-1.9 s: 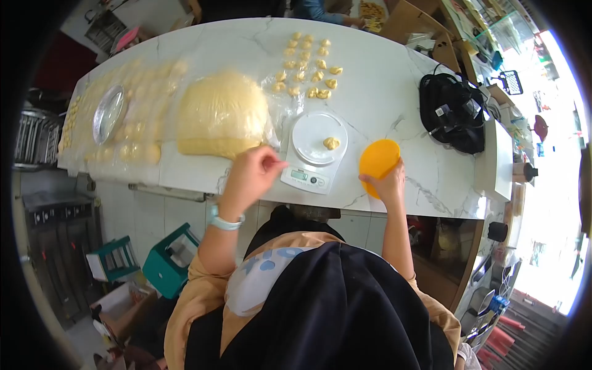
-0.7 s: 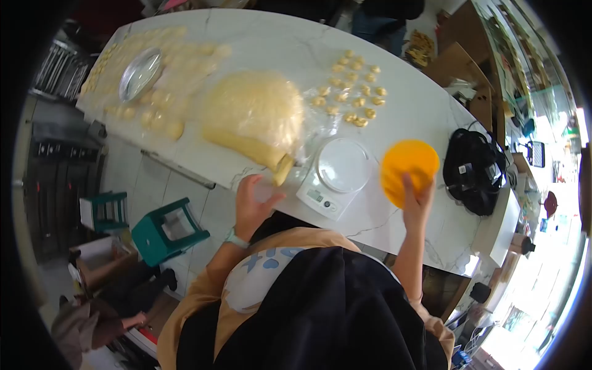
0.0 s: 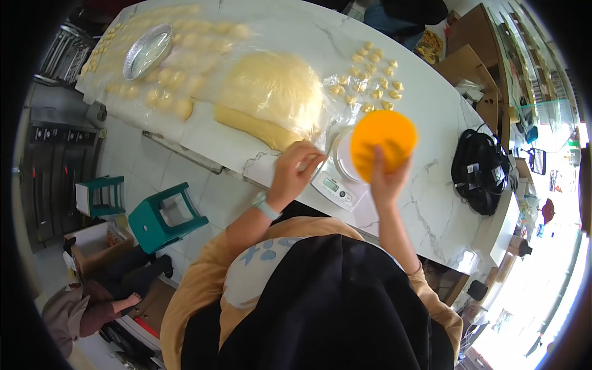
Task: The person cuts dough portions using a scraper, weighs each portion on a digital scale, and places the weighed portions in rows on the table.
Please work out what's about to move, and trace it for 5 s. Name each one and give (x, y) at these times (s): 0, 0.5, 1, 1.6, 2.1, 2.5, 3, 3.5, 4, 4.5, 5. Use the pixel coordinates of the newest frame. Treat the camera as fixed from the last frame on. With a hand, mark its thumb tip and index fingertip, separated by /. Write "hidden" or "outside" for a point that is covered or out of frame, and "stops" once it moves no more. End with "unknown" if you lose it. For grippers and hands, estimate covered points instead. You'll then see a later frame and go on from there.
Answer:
orange plastic dough scraper: (383, 144) (413, 175) (407, 187) (414, 188) (409, 182) (413, 181) (419, 179) (431, 180) (282, 158) (318, 147) (442, 182)
small dough portion: (328, 169) (382, 166) (382, 166) (368, 164) (374, 167) (371, 166) (405, 80) stops
small dough portion: hidden hidden hidden hidden hidden hidden hidden hidden (293, 165) (304, 191) (363, 154)
left hand: (321, 159)/(319, 150) (293, 158)/(290, 158) (262, 307)/(272, 297) (195, 298)/(209, 296) (310, 166)/(305, 162) (374, 170)/(381, 162) (403, 83)/(407, 78) (297, 168)/(288, 161) (298, 171)/(292, 165) (309, 193)/(305, 181) (346, 174)/(343, 160)
right hand: (377, 150)/(392, 140) (418, 179)/(433, 176) (402, 174)/(415, 163) (375, 175)/(383, 148) (391, 193)/(428, 183) (393, 192)/(427, 180) (396, 196)/(429, 182) (428, 181)/(437, 179) (299, 159)/(292, 144) (321, 157)/(326, 137) (436, 184)/(446, 176)

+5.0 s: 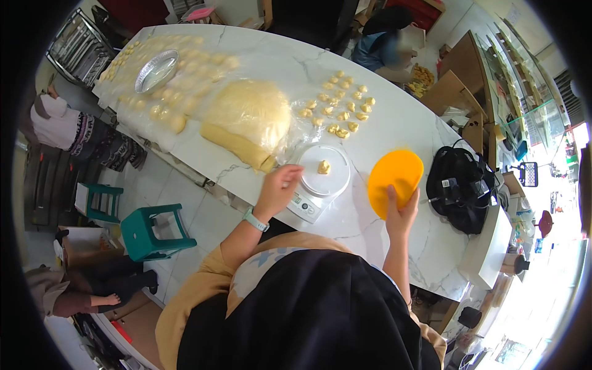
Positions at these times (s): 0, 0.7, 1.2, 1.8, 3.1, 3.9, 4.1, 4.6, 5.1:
orange plastic dough scraper: (394, 181) (394, 200) (399, 208) (391, 204) (378, 198) (379, 197) (379, 196) (380, 197) (398, 204)
small dough portion: (324, 167) (324, 167) (324, 167) (324, 167) (324, 167) (324, 167) (324, 167) (325, 170) (348, 219)
left hand: (302, 181)/(301, 170) (280, 158)/(289, 126) (289, 150)/(291, 145) (264, 181)/(259, 170) (269, 180)/(259, 168) (272, 175)/(264, 168) (272, 176)/(265, 170) (322, 169)/(338, 165) (351, 227)/(353, 217)
right hand: (393, 187)/(406, 181) (392, 204)/(403, 199) (396, 212)/(406, 207) (389, 207)/(400, 202) (376, 203)/(392, 199) (378, 201)/(393, 198) (378, 200)/(393, 199) (380, 201)/(394, 199) (399, 208)/(410, 203)

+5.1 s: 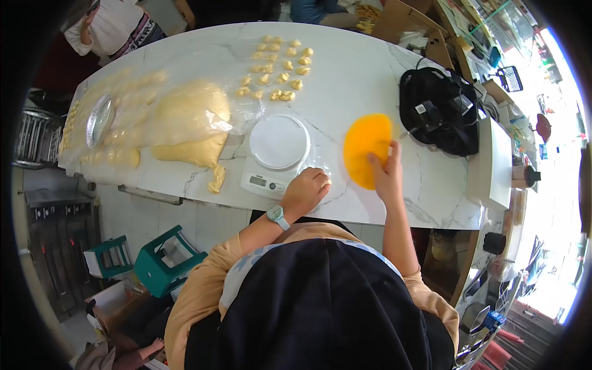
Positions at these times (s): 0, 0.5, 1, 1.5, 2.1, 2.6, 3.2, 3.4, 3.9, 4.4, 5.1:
orange plastic dough scraper: (367, 150) (336, 172) (379, 159) (366, 164) (331, 177) (378, 163) (379, 161) (378, 160) (378, 158) (384, 163) (186, 174)
long strip of yellow dough: (192, 154) (192, 154) (192, 154) (192, 154) (192, 154) (192, 154) (192, 154) (192, 153) (181, 148) stops
small dough portion: (326, 182) (299, 171) (272, 138) (272, 138) (272, 138) (273, 136) (272, 137) (272, 137) (293, 80) (312, 43) (312, 43)
tiny dough scrap: hidden hidden (325, 180) (326, 191) (319, 197) (322, 188) hidden hidden hidden hidden hidden
left hand: (329, 190)/(326, 179) (316, 169)/(314, 162) (326, 189)/(329, 180) (328, 193)/(326, 187) (319, 189)/(318, 186) (279, 141)/(275, 124) (224, 169)/(224, 165) (217, 174)/(213, 171) (290, 86)/(295, 81) (310, 36)/(316, 31) (214, 195)/(206, 191)
right hand: (372, 154)/(383, 143) (338, 186)/(351, 171) (380, 165)/(392, 157) (368, 170)/(381, 160) (334, 197)/(343, 181) (377, 171)/(393, 160) (380, 168)/(393, 160) (379, 168)/(393, 159) (379, 167)/(391, 159) (384, 170)/(395, 162) (199, 179)/(193, 163)

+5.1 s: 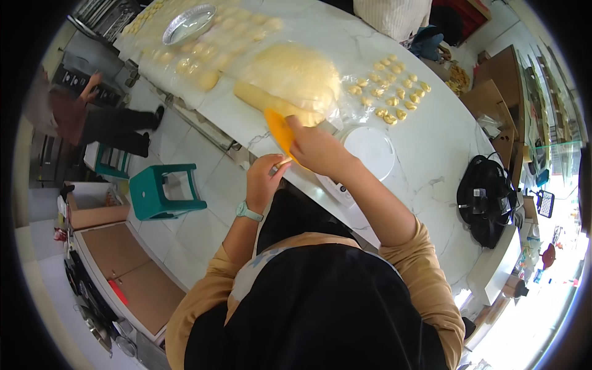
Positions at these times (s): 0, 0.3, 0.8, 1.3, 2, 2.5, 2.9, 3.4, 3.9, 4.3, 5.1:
orange plastic dough scraper: (280, 132) (303, 147) (442, 190) (444, 190) (447, 186) (468, 225) (454, 171) (273, 134) (420, 158) (436, 209) (425, 194)
long strip of yellow dough: (268, 104) (276, 111) (276, 111) (276, 111) (276, 111) (276, 111) (276, 111) (279, 110) (287, 112) stops
small dough portion: (285, 162) (283, 167) (355, 145) (355, 145) (355, 146) (405, 132) stops
left hand: (286, 165)/(281, 158) (283, 161)/(282, 159) (301, 155)/(297, 141) (293, 155)/(291, 144) (356, 154)/(357, 140) (411, 137)/(417, 129) (313, 157)/(304, 144) (284, 164)/(281, 156) (367, 152)/(370, 147) (336, 140)/(336, 134) (296, 153)/(292, 146)
right hand: (292, 145)/(293, 126) (309, 171)/(319, 153) (439, 196)/(455, 193) (442, 195)/(457, 193) (444, 193)/(457, 190) (466, 232)/(476, 232) (451, 179)/(464, 173) (284, 156)/(281, 138) (415, 172)/(432, 163) (431, 215)/(445, 214) (423, 199)/(436, 195)

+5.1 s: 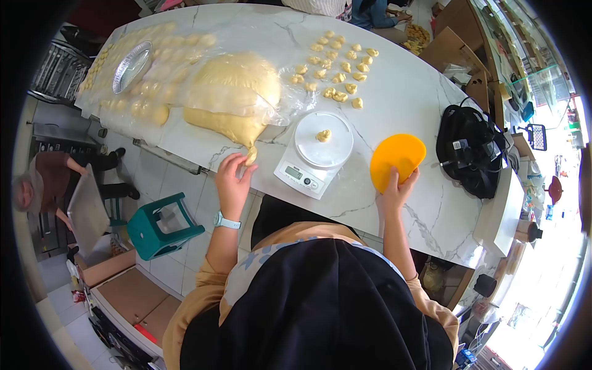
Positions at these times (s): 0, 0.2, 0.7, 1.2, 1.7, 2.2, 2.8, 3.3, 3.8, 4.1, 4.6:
orange plastic dough scraper: (397, 162) (398, 163) (222, 147) (380, 140) (413, 177) (413, 176) (409, 171) (412, 173) (414, 176) (421, 164) (214, 156)
small dough portion: (324, 136) (324, 136) (324, 136) (324, 136) (324, 136) (324, 136) (324, 136) (334, 143) (367, 100) (369, 95) (369, 95)
left hand: (248, 161)/(242, 155) (249, 164)/(243, 156) (244, 174)/(240, 170) (299, 145)/(309, 135) (254, 149)/(255, 147) (313, 127)/(311, 122) (300, 157)/(288, 146) (340, 155)/(350, 147) (371, 100)/(378, 95) (260, 148)/(253, 139) (245, 177)/(236, 171)
right hand: (395, 168)/(410, 161) (396, 170)/(411, 163) (239, 163)/(232, 143) (376, 153)/(395, 141) (412, 183)/(426, 178) (412, 182)/(425, 178) (408, 179)/(423, 173) (410, 180)/(423, 177) (413, 184)/(425, 179) (415, 170)/(428, 162) (235, 174)/(227, 155)

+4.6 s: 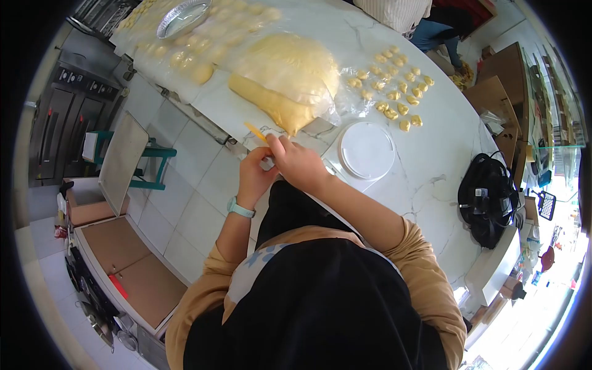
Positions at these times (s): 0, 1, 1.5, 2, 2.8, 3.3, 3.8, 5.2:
orange plastic dough scraper: (258, 134) (445, 189) (463, 201) (459, 212) (308, 132) (214, 71) (222, 82) (211, 106)
long strip of yellow dough: (272, 105) (273, 102) (273, 102) (273, 102) (273, 102) (256, 103) (248, 106) (268, 109)
small dough portion: hidden (369, 149) (369, 149) (424, 109) stops
left hand: (281, 163)/(274, 155) (305, 135)/(297, 129) (288, 135)/(287, 126) (428, 121)/(429, 114) (245, 97)/(232, 92) (241, 91)/(227, 81) (242, 110)/(233, 98) (232, 135)/(226, 126)
right hand: (275, 159)/(273, 137) (442, 197)/(459, 192) (459, 207)/(476, 208) (454, 217)/(468, 220) (326, 148)/(326, 130) (232, 81)/(221, 69) (240, 94)/(232, 83) (222, 117)/(219, 101)

